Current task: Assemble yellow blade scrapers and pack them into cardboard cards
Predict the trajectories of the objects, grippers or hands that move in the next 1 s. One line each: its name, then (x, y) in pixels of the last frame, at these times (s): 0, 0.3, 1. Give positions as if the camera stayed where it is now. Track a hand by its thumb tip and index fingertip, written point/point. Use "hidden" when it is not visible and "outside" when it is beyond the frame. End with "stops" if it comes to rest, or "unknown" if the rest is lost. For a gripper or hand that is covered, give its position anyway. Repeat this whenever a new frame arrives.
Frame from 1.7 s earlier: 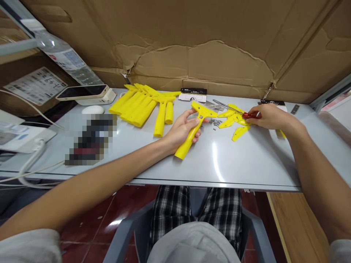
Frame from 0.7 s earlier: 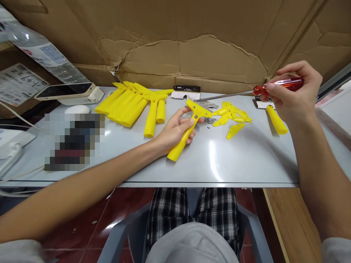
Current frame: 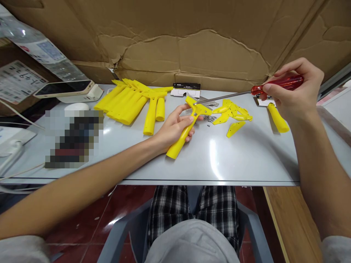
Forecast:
right hand: (260, 89)/(276, 79) (259, 89)/(275, 82) (259, 97)/(269, 88)

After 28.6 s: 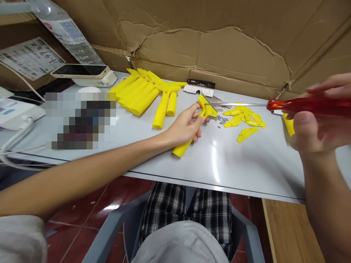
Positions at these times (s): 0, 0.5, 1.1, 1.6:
right hand: (299, 105)/(320, 88) (287, 113)/(320, 93) (290, 103)/(326, 79) (292, 111)/(321, 87)

